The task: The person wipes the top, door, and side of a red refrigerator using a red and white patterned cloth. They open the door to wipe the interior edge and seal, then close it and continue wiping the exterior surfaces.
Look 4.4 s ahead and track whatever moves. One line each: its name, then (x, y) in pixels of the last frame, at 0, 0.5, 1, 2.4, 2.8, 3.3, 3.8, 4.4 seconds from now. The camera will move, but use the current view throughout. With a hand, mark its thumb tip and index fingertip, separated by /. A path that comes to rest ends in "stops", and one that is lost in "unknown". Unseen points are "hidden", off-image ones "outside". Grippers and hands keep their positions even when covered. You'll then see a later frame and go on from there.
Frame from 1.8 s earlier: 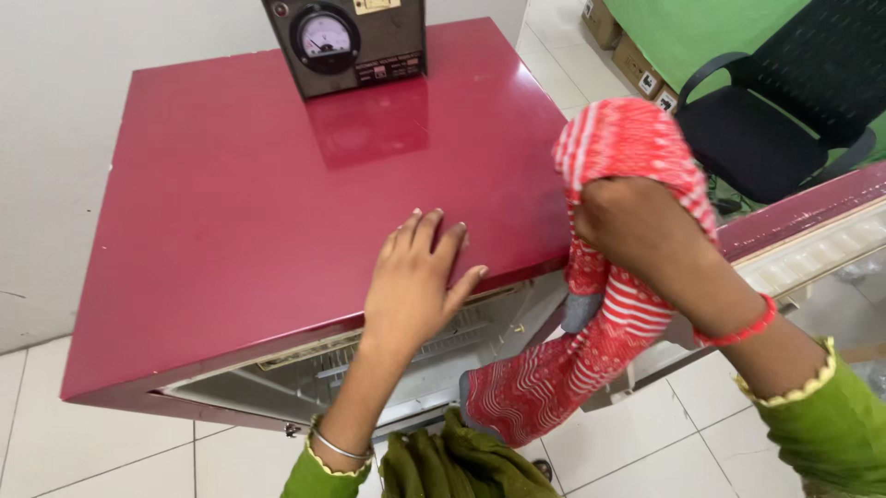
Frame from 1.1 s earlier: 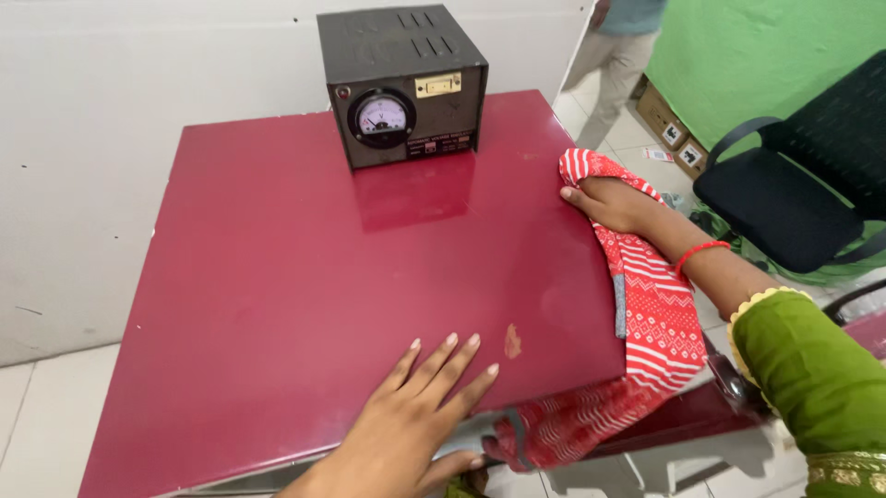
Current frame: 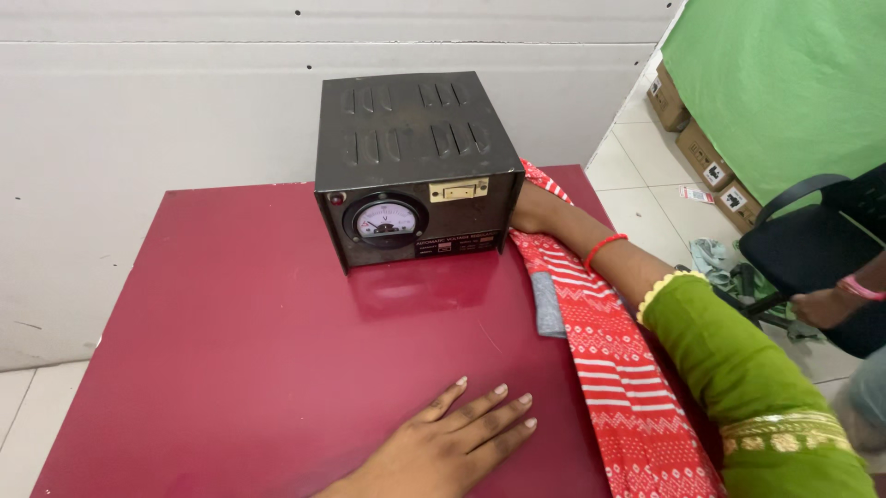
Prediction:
red and white patterned cloth: (609, 353) (615, 332) (675, 411) outside (490, 489) outside outside outside
left hand: (486, 473)/(521, 424) (480, 493)/(504, 418) (471, 472)/(495, 392) outside/(505, 429) outside/(522, 467) outside/(505, 485) outside/(64, 454) outside
right hand: (496, 203)/(489, 200) (546, 163)/(556, 166) (600, 262)/(626, 272) (403, 439)/(411, 415) (313, 359)/(359, 348) (433, 313)/(472, 317) outside (398, 372)/(439, 369)

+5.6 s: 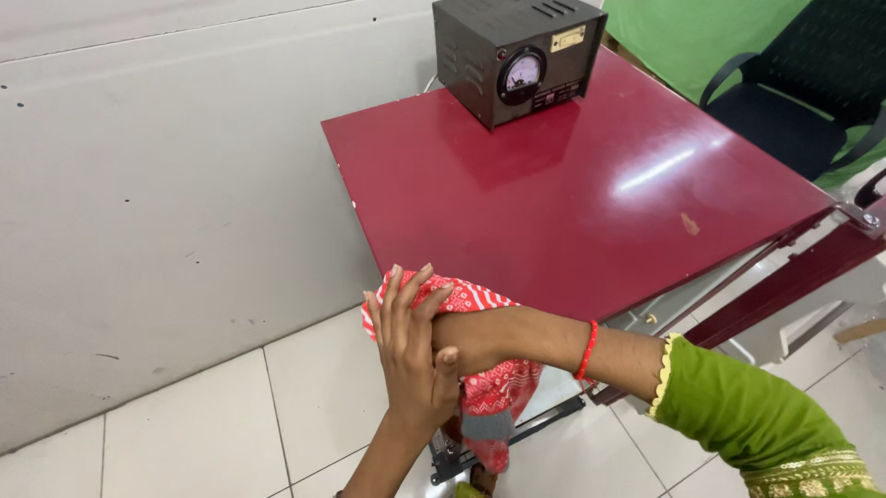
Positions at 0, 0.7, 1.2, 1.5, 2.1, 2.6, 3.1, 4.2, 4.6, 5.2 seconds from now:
red and white patterned cloth: (491, 380) (519, 287) (459, 247) (428, 241) (489, 329) (445, 320) (498, 380) (787, 260) (717, 297) (765, 295)
left hand: (451, 343)/(447, 283) (463, 288)/(427, 244) (468, 279)/(438, 237) (463, 283)/(435, 232) (451, 326)/(448, 310) (425, 407)/(398, 370) (483, 385)/(462, 347) (694, 295)/(672, 284) (694, 298)/(676, 279) (698, 311)/(675, 286)
right hand: (438, 368)/(431, 365) (409, 174)/(425, 186) (353, 152)/(364, 158) (323, 177)/(332, 181) (350, 247)/(360, 252) (405, 363)/(407, 361) (451, 392)/(446, 362) (778, 255)/(773, 232) (719, 283)/(697, 293) (757, 281)/(725, 297)

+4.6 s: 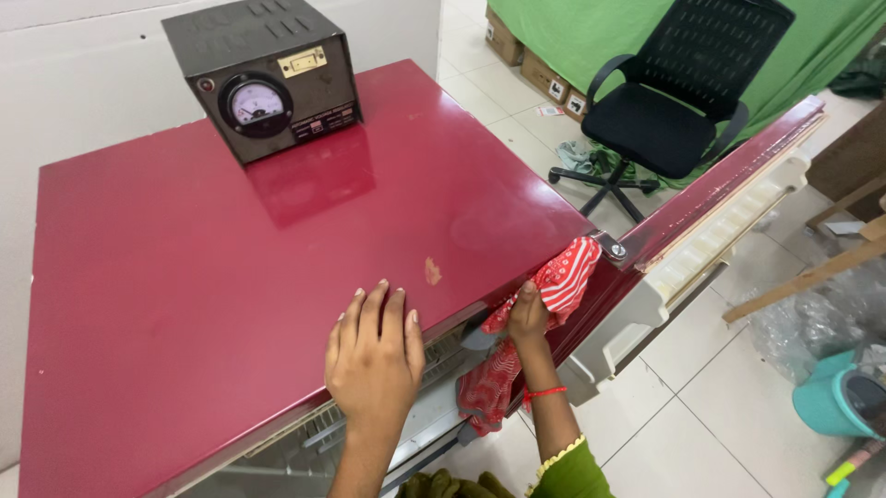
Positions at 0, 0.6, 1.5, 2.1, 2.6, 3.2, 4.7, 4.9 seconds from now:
red and white patterned cloth: (533, 297) (550, 295) (540, 290) (524, 312) (511, 328) (512, 310) (616, 267) (653, 235)
left hand: (409, 311)/(394, 291) (418, 325)/(397, 299) (463, 290)/(433, 257) (463, 291)/(435, 255) (462, 296)/(433, 260) (469, 293)/(441, 248) (529, 245)/(495, 214) (527, 245)/(494, 215)
right hand: (530, 283)/(520, 294) (537, 281)/(522, 299) (536, 288)/(511, 305) (529, 307)/(513, 327) (536, 303)/(519, 313) (506, 319)/(514, 306) (618, 194)/(629, 210) (660, 159)/(670, 173)

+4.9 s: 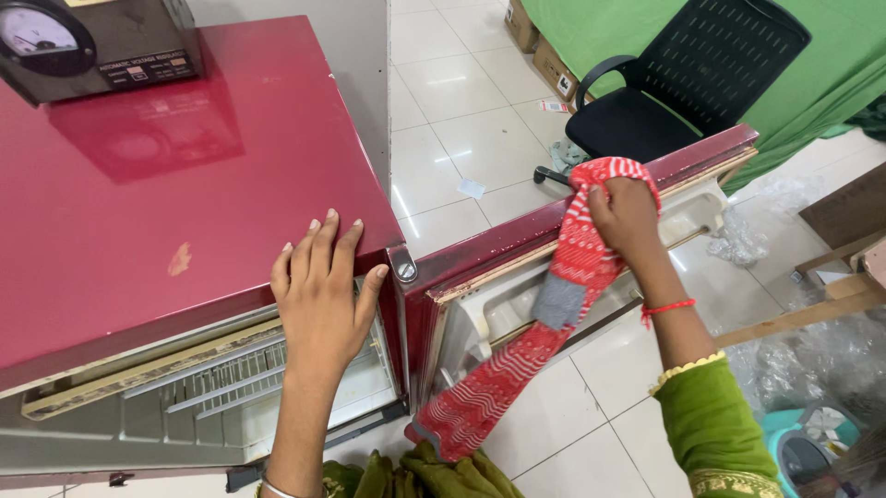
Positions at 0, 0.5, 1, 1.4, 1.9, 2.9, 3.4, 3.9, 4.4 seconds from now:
red and white patterned cloth: (574, 270) (659, 235) (590, 279) (494, 290) (510, 321) (697, 218) (648, 296) (641, 308) (817, 243)
red refrigerator door: (568, 277) (568, 277) (568, 277) (568, 277) (568, 277) (565, 266) (531, 289) (547, 295) (566, 298)
left hand: (383, 266)/(353, 225) (377, 262)/(351, 220) (374, 264)/(340, 222) (372, 267)/(342, 226) (374, 274)/(342, 228) (598, 248)/(576, 182) (655, 220)/(599, 202) (666, 228)/(607, 203) (681, 240)/(622, 209)
right hand: (594, 186)/(605, 203) (676, 144)/(679, 160) (556, 208)/(580, 224) (419, 298)/(443, 301) (509, 251)/(509, 250) (723, 138)/(721, 151) (660, 225)/(637, 217) (656, 245)/(637, 238) outside/(866, 227)

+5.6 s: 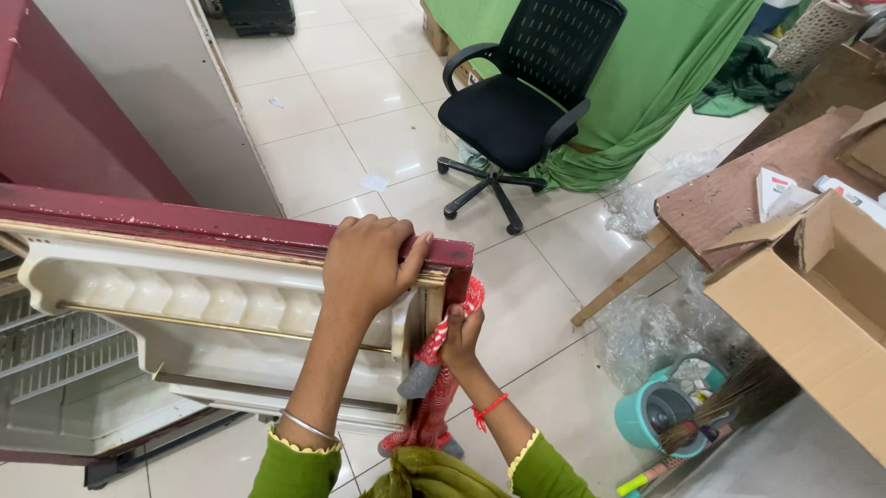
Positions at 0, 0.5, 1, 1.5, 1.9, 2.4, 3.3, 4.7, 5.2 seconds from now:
red and white patterned cloth: (436, 362) (449, 394) (488, 279) (483, 150) (595, 197) (457, 238) (508, 362) (466, 320) (474, 341)
red refrigerator door: (249, 311) (278, 319) (230, 322) (210, 333) (225, 319) (225, 319) (225, 319) (261, 313) (270, 312)
left hand: (428, 236)/(407, 248) (430, 236)/(414, 246) (407, 231)/(381, 238) (435, 269)/(436, 217) (414, 171)/(419, 175) (446, 180)/(442, 186) (463, 204)/(444, 207) (454, 232)/(444, 241) (452, 229)/(443, 236)
right hand: (454, 304)/(446, 295) (448, 343)/(447, 328) (528, 217)/(510, 218) outside (700, 136)/(715, 145) (473, 240)/(477, 192) (527, 370)/(528, 347) (493, 314)/(470, 281) (470, 325)/(477, 294)

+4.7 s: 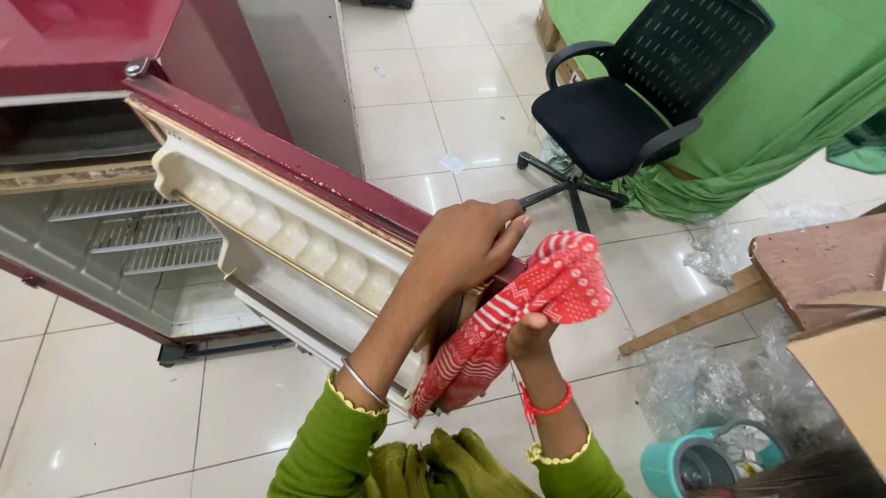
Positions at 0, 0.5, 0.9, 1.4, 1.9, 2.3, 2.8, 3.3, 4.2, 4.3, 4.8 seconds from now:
red and white patterned cloth: (512, 311) (514, 333) (490, 329) (480, 342) (484, 365) (436, 402) (408, 411) (397, 398) (427, 422) (433, 415) (404, 393)
red refrigerator door: (325, 256) (333, 257) (321, 252) (308, 252) (281, 271) (258, 257) (258, 252) (239, 243) (252, 285) (251, 288) (186, 238)
left hand: (526, 221)/(512, 228) (525, 218)/(513, 222) (528, 223)/(509, 234) (520, 229)/(499, 241) (511, 244)/(494, 253) (497, 259)/(479, 266) (468, 284)/(456, 288) (449, 291)/(439, 291) (491, 298)/(475, 302) (494, 307)/(478, 308) (463, 310)/(453, 310)
right hand: (541, 312)/(525, 273) (514, 317)/(529, 288) (512, 300)/(508, 275) (509, 311)/(517, 281) (531, 334)/(554, 317) (485, 369)/(492, 350) (457, 381)/(475, 359) (449, 372)/(479, 337) (461, 396)/(466, 378) (478, 386)/(487, 370) (493, 361)/(475, 361)

